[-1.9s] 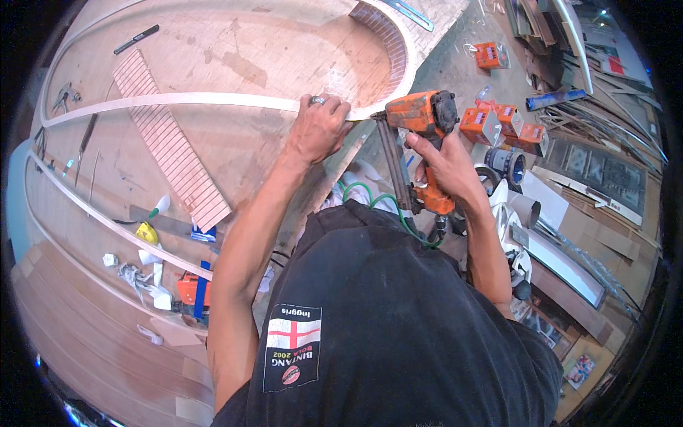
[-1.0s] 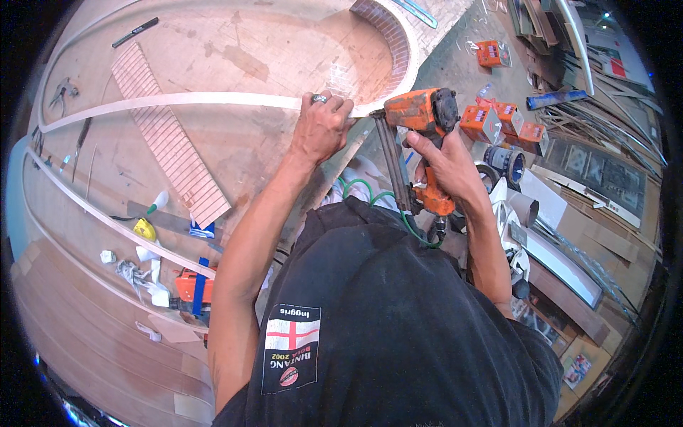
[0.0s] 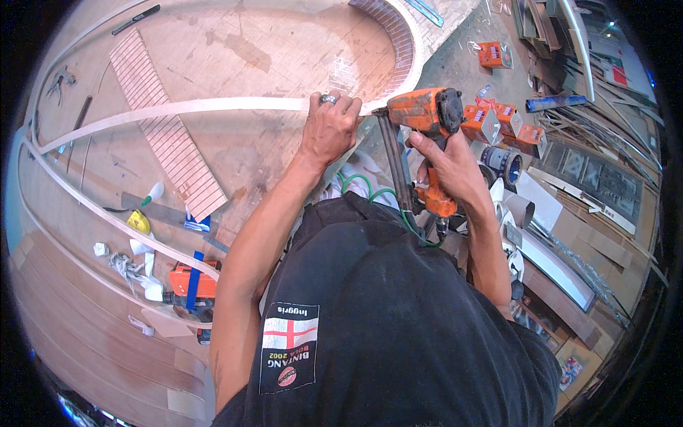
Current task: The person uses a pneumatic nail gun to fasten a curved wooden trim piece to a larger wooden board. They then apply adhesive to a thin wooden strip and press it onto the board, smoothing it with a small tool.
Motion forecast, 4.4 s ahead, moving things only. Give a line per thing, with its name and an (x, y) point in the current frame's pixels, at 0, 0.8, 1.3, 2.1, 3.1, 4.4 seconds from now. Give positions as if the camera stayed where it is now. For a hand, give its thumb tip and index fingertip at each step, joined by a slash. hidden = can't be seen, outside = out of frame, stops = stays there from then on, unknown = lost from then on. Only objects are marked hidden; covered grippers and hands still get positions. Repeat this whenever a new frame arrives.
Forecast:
orange pneumatic nail gun: (427, 114) (425, 113) (432, 115) (474, 123) (466, 121) (456, 103)
curved wooden frame with grooved end panel: (411, 54) (409, 57) (411, 58) (408, 62) (424, 61) (426, 51)
left hand: (358, 117)/(355, 111) (360, 118)/(355, 112) (357, 119)/(359, 104) (375, 113)/(351, 103) (344, 115)/(332, 86) (352, 103)/(337, 86)
right hand: (413, 134)/(414, 118) (413, 134)/(412, 118) (419, 133)/(421, 119) (463, 136)/(460, 124) (458, 135)/(452, 124) (447, 113)/(440, 109)

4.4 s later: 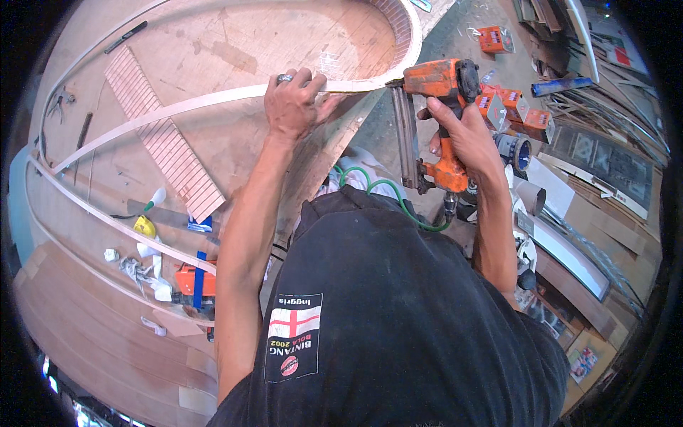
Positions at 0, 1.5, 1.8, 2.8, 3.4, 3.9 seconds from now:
orange pneumatic nail gun: (442, 86) (432, 84) (428, 83) (432, 83) (424, 85) (432, 90)
right hand: (432, 97)/(427, 94) (418, 100)/(421, 93) (415, 98)/(419, 88) (420, 102)/(422, 94) (413, 101)/(416, 99) (420, 107)/(423, 103)

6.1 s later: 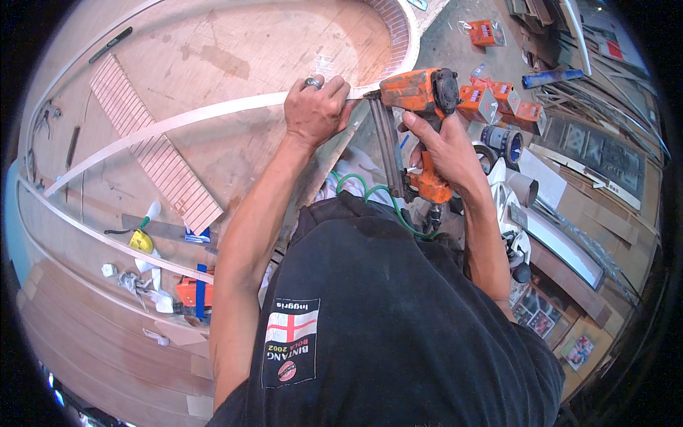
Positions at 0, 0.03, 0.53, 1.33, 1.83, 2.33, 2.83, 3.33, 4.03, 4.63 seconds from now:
orange pneumatic nail gun: (420, 96) (421, 97) (425, 89) (421, 90) (416, 90) (415, 89) (417, 89) (415, 87) (411, 87) (407, 86)
left hand: (352, 104)/(342, 96) (352, 104)/(342, 97) (347, 100)/(345, 88) (349, 97)/(344, 90) (349, 97)/(345, 92) (349, 96)/(342, 93) (336, 95)/(340, 87) stops
right hand: (408, 112)/(408, 104) (408, 112)/(409, 104) (414, 106)/(414, 97) (407, 110)/(409, 97) (404, 106)/(407, 97) (401, 106)/(403, 101) (406, 105)/(407, 98) (402, 108)/(402, 96) (398, 104)/(400, 98) (395, 104)/(400, 96)

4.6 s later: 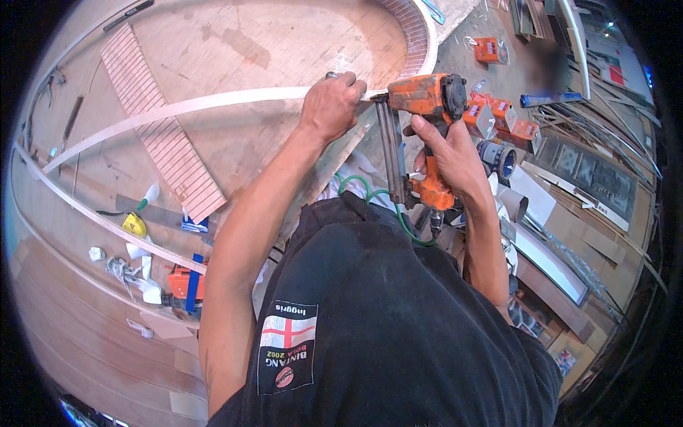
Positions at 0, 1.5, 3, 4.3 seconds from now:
orange pneumatic nail gun: (427, 99) (418, 99) (416, 96) (409, 92)
left hand: (348, 103)/(354, 96) (350, 102)/(354, 94) (348, 94)/(358, 76) (337, 96)/(354, 65)
right hand: (416, 115)/(417, 108) (406, 118)/(407, 110) (401, 115)/(402, 101) (397, 117)/(401, 98)

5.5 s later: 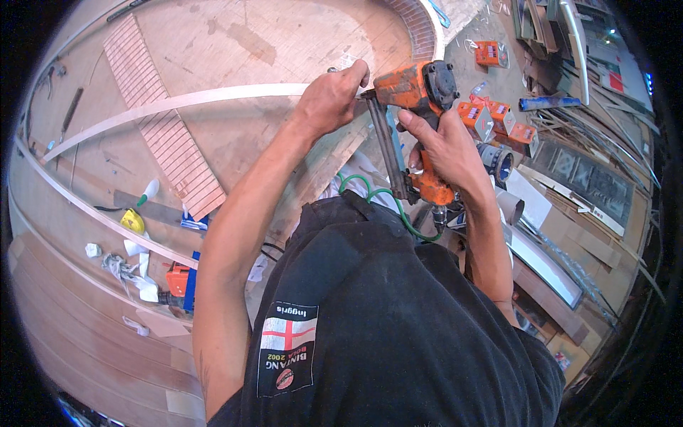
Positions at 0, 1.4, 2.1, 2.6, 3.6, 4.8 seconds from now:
orange pneumatic nail gun: (417, 91) (513, 138) (523, 27) outside (256, 155) (291, 153)
curved wooden frame with grooved end panel: (432, 44) (444, 59) (459, 30) (423, 93) (421, 31) (434, 27)
left hand: (352, 96)/(360, 79) (348, 99)/(348, 86) (332, 110)/(332, 101) (336, 104)/(336, 91) (272, 215)/(264, 221) (258, 112)/(225, 140)
right hand: (403, 115)/(404, 98) (494, 135)/(485, 126) (506, 23)/(492, 16) outside (264, 158)/(266, 165) (397, 28)/(391, 10)

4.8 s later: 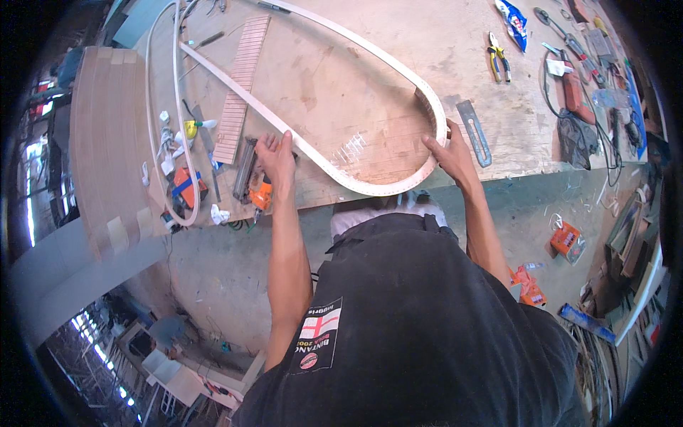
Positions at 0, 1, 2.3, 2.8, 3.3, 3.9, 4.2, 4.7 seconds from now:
curved wooden frame with grooved end panel: (435, 149) (451, 136) (459, 13) (499, 44) (505, 51) (532, 57) (555, 66) (572, 70)
left hand: (288, 133)/(266, 134) (221, 48)/(231, 42) (131, 315)/(120, 288) unknown
right hand: (426, 138)/(447, 122) (488, 128)/(486, 114) (431, 19)/(426, 13) outside outside outside outside (522, 42)/(516, 38)

